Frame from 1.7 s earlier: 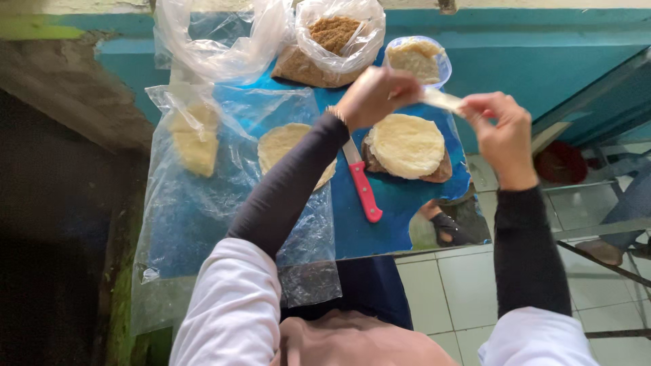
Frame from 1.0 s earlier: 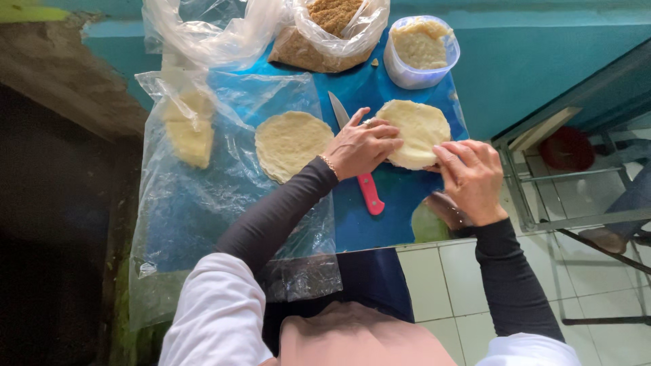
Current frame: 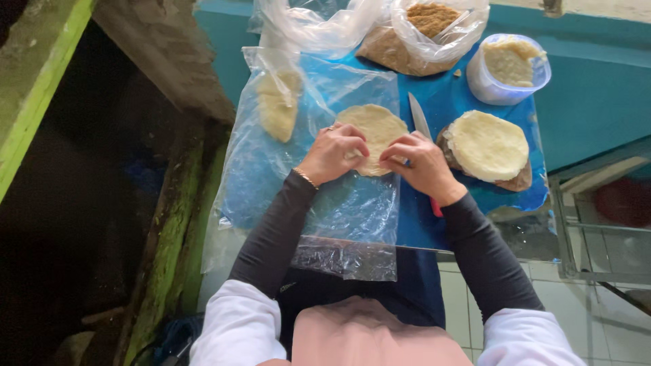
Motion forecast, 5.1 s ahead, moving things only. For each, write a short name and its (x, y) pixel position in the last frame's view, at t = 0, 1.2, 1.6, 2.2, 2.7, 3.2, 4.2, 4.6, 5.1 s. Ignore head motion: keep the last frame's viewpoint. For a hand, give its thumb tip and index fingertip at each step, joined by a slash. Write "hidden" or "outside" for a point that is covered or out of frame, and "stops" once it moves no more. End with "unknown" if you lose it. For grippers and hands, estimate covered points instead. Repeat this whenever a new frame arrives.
thin round pastry wrapper: (371, 138) (370, 137) (370, 130) (373, 125) (382, 107) (463, 105) (483, 145) (509, 147) (480, 145)
left hand: (361, 162)/(362, 155) (367, 157)/(365, 147) (368, 146)/(368, 138) (365, 134)/(365, 125) (376, 88)/(372, 82) (454, 78)/(454, 74) (472, 114)/(475, 108) (488, 123)/(493, 112) (466, 114)/(468, 111)
right hand: (383, 166)/(384, 160) (379, 154)/(383, 150) (377, 144)/(382, 139) (380, 127)/(388, 123) (392, 93)/(397, 96) (484, 94)/(499, 83) (511, 122)/(521, 121) (549, 124)/(561, 129) (504, 118)/(515, 120)

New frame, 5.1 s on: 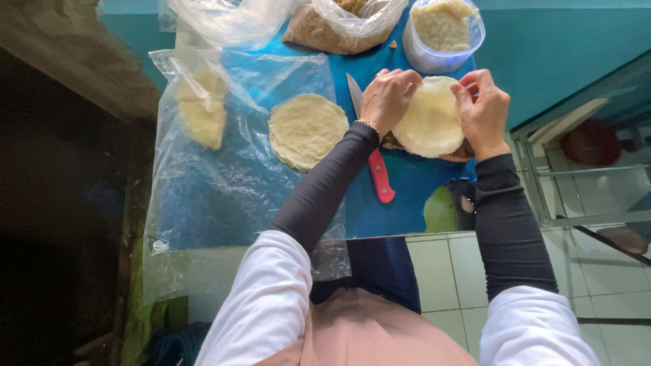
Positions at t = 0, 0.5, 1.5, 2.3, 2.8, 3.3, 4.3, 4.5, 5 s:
thin round pastry wrapper: (308, 131) (308, 131) (307, 134) (307, 134) (305, 124) (299, 116) (305, 85) (292, 86) (274, 81)
left hand: (414, 86)/(417, 83) (413, 110)/(418, 95) (327, 156)/(325, 154) (340, 132)/(338, 132) (321, 121)/(314, 116) (301, 111)/(295, 108) (287, 50)/(293, 45) (269, 55)/(273, 49) (241, 51)/(240, 46)
right hand: (452, 84)/(463, 84) (462, 86)/(467, 82) (358, 139)/(357, 135) (352, 131)/(346, 117) (323, 122)/(319, 112) (320, 96)/(319, 86) (334, 58)/(334, 50) (312, 53)/(313, 43) (279, 30)/(274, 25)

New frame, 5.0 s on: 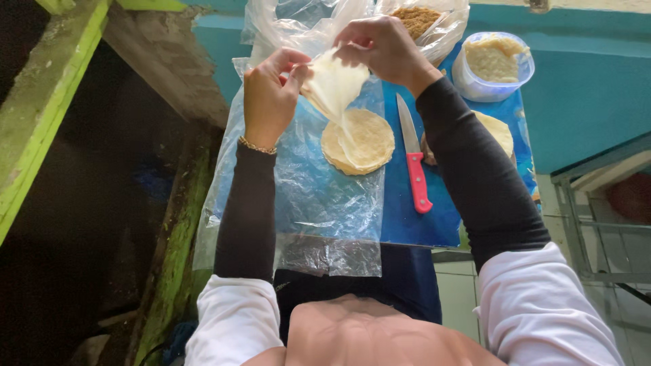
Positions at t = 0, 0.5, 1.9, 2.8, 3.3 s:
thin round pastry wrapper: (335, 86) (332, 79) (470, 137) (469, 144) (467, 142)
left hand: (307, 61)/(307, 57) (299, 51)/(299, 45) (471, 99)/(468, 97) (457, 163)/(459, 156) (440, 178)/(462, 170)
right hand: (341, 48)/(337, 43) (339, 37)/(335, 31) (501, 113)/(501, 112) (493, 138)/(503, 119) (500, 139)/(507, 132)

